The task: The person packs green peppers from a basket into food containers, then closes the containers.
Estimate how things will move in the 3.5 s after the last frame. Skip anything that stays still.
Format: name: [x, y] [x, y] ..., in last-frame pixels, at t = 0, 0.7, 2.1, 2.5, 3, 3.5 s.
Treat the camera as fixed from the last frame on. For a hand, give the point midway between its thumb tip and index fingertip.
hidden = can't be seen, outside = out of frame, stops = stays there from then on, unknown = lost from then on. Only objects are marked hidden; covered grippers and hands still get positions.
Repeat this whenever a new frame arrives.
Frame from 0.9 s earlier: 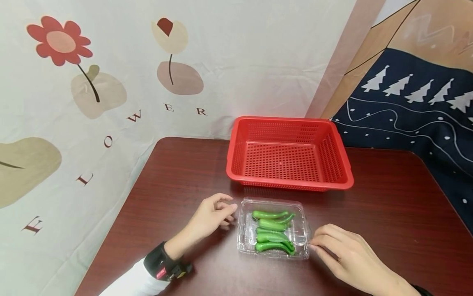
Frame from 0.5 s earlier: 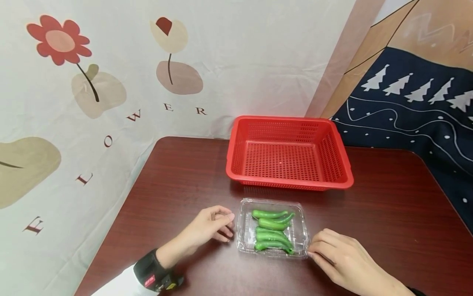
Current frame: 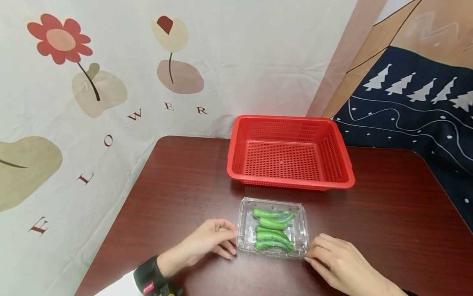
left hand: [239, 236] [242, 243] [242, 245] [242, 246] [243, 250] [243, 252]

